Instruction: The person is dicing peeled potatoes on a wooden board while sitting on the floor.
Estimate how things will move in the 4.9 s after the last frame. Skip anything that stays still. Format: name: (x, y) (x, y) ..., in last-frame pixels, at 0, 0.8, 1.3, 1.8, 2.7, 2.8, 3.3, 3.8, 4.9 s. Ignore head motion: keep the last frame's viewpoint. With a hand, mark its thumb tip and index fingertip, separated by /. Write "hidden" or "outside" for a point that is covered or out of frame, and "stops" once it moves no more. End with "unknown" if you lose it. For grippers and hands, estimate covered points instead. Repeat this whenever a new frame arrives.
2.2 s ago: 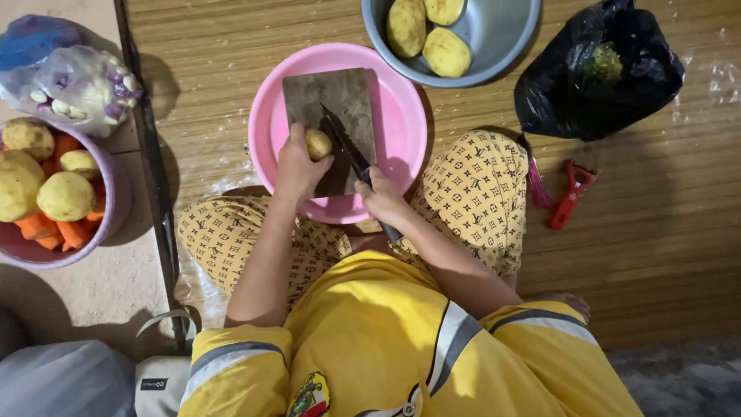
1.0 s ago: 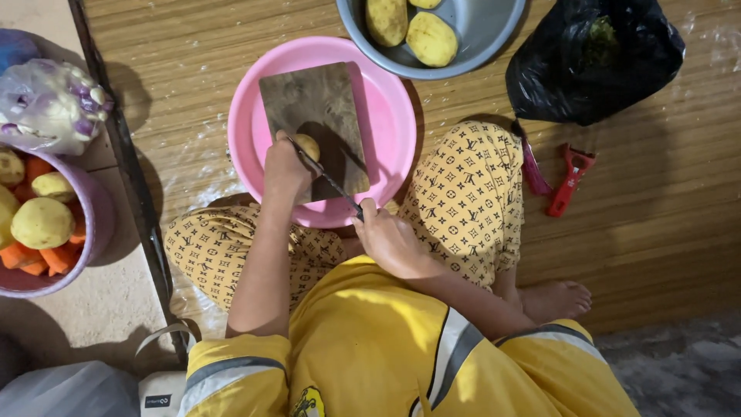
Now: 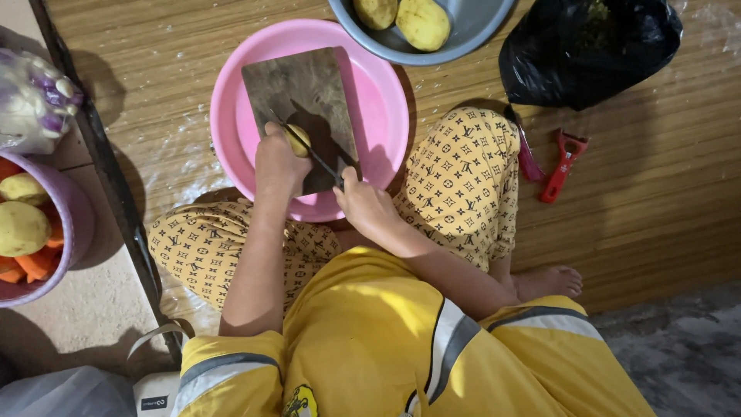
black-handled kitchen knife: (320, 161) (325, 172) (324, 184) (326, 186) (317, 168) (320, 170) (317, 161) (326, 178) (331, 182)
peeled potato: (295, 140) (293, 144) (293, 143) (293, 143) (292, 136) (292, 137) (294, 132) (291, 133) (274, 145)
left hand: (303, 160)/(282, 140) (301, 166)/(281, 142) (312, 170)/(290, 149) (308, 171)/(289, 149) (298, 151)/(290, 142) (298, 152)/(289, 140) (294, 146)/(284, 136) (291, 160)/(285, 145) (265, 142)/(262, 151)
right hand: (334, 193)/(345, 185) (339, 202)/(350, 193) (347, 222)/(356, 213) (347, 220)/(358, 213) (327, 197)/(338, 184) (335, 206)/(349, 188) (323, 181)/(334, 168) (340, 208)/(351, 197) (339, 207)/(347, 202)

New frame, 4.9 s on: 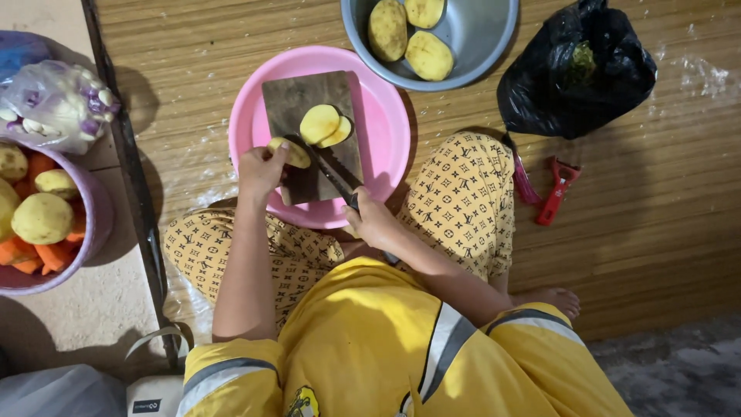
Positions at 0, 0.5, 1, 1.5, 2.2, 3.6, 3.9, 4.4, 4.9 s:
black-handled kitchen knife: (340, 188) (333, 183) (329, 188) (330, 185) (331, 180) (341, 186) (343, 176) (341, 166) (333, 150)
peeled potato: (289, 152) (291, 150) (292, 147) (294, 145) (295, 145) (289, 142) (278, 147) (293, 140) (292, 126)
round potato slices: (325, 126) (325, 126) (325, 126) (325, 126) (325, 126) (325, 126) (325, 126) (335, 104) (343, 106)
left hand: (281, 148)/(278, 157) (282, 147)/(280, 146) (281, 146)/(285, 143) (279, 143)/(283, 141) (283, 140)/(286, 139) (298, 142)/(288, 141) (273, 146)/(261, 148) (294, 146)/(279, 139) (306, 137)/(277, 104)
right hand: (346, 211)/(354, 207) (343, 212)/(354, 204) (343, 218)/(354, 210) (344, 214)/(355, 208) (343, 208)/(352, 201) (353, 219)/(361, 204) (350, 210)/(362, 199) (343, 202)/(357, 189) (339, 188)/(351, 172)

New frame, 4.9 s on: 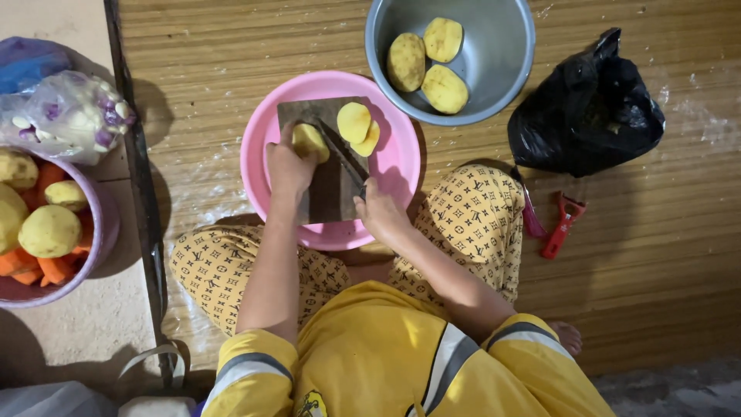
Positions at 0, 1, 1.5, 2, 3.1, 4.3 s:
black-handled kitchen knife: (348, 168) (346, 170) (346, 166) (350, 180) (351, 188) (340, 189)
left hand: (322, 153)/(297, 120) (325, 166)/(301, 125) (327, 165)/(301, 123) (322, 168)/(290, 124) (318, 166)/(290, 124) (305, 159)/(285, 128)
right hand: (353, 205)/(364, 190) (353, 198)/(363, 192) (353, 196)/(365, 188) (354, 210)/(365, 202) (367, 222)/(377, 215) (349, 214)/(361, 207)

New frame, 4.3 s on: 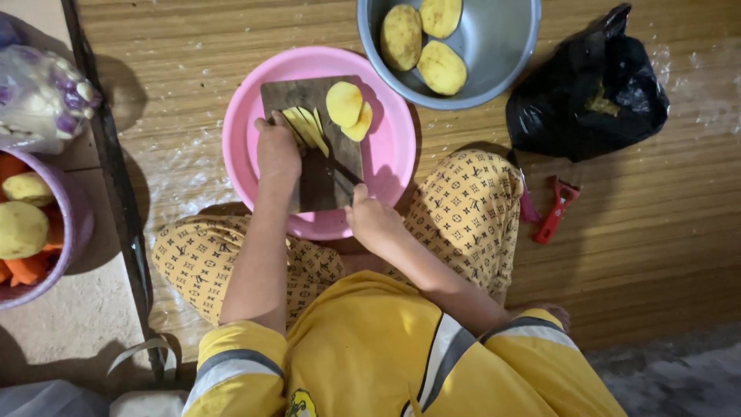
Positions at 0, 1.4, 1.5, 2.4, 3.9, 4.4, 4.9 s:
black-handled kitchen knife: (336, 182) (318, 170) (328, 180) (321, 182) (356, 184) stops
peeled potato: (306, 130) (302, 132) (302, 132) (302, 131) (299, 113) (301, 123) (291, 128)
left hand: (296, 148)/(274, 115) (287, 145)/(289, 140) (287, 144)/(289, 140) (284, 144)/(287, 136) (306, 124)/(262, 82) (301, 148)/(291, 79) (294, 167)/(252, 123)
right hand: (346, 210)/(358, 201) (324, 200)/(338, 190) (336, 213)/(350, 197) (323, 211)/(337, 200) (363, 220)/(370, 224) (364, 217)/(371, 220) (362, 214)/(370, 217)

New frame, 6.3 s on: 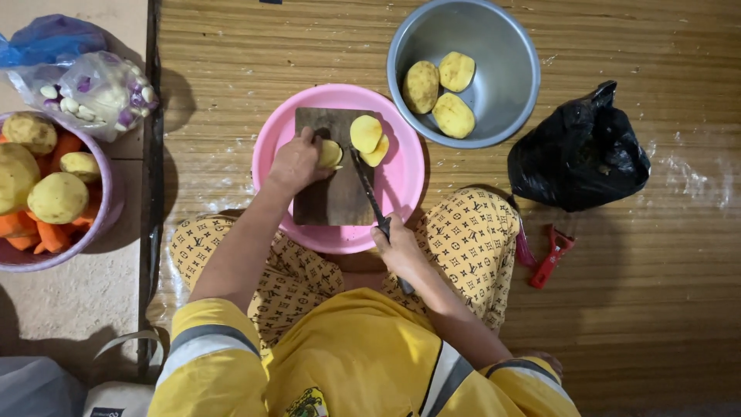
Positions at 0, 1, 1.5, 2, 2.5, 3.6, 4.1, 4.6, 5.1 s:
black-handled kitchen knife: (373, 200) (355, 178) (357, 194) (347, 186) (347, 180) (341, 192) stops
left hand: (323, 176)/(312, 142) (326, 175)/(310, 147) (326, 175)/(308, 145) (325, 176)/(309, 146) (327, 172)/(310, 145) (309, 161)/(307, 147) (309, 140)/(307, 144) (315, 164)/(307, 145) (324, 180)/(308, 140)
right hand: (376, 232)/(381, 237) (354, 207)/(365, 200) (362, 224)/(374, 221) (351, 216)/(362, 212) (346, 203)/(360, 196) (344, 223)/(354, 221) stops

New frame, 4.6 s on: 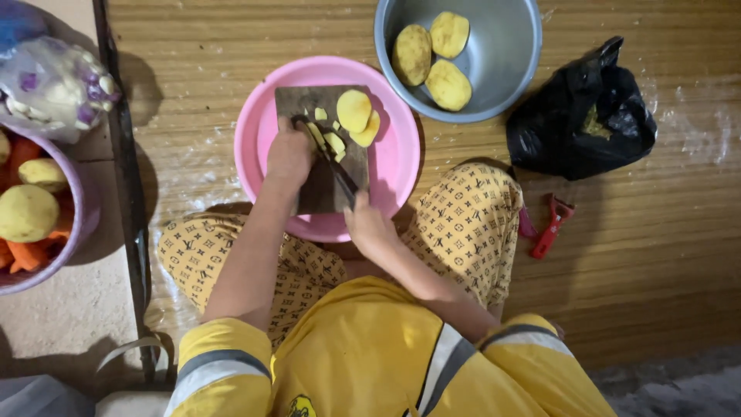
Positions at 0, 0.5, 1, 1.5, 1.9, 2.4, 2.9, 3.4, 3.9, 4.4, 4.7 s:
black-handled kitchen knife: (338, 178) (339, 181) (329, 175) (338, 190) (328, 179) (320, 174) (333, 189) (320, 181) (333, 195) (319, 184) (318, 181)
left hand: (304, 148)/(294, 128) (315, 165)/(294, 122) (296, 144)/(291, 129) (306, 157)/(289, 125) (308, 161)/(292, 130) (293, 154)/(287, 137) (306, 162)/(290, 135) (292, 157)/(289, 145) stops
right hand: (340, 212)/(356, 201) (344, 213)/(354, 207) (332, 207)/(345, 202) (346, 227)/(357, 219) (333, 213)/(344, 209) (324, 201)/(337, 193) (340, 227)/(351, 219) (327, 212)/(339, 206) (341, 232)/(352, 227) (327, 216)/(339, 210) (324, 212)/(337, 204)

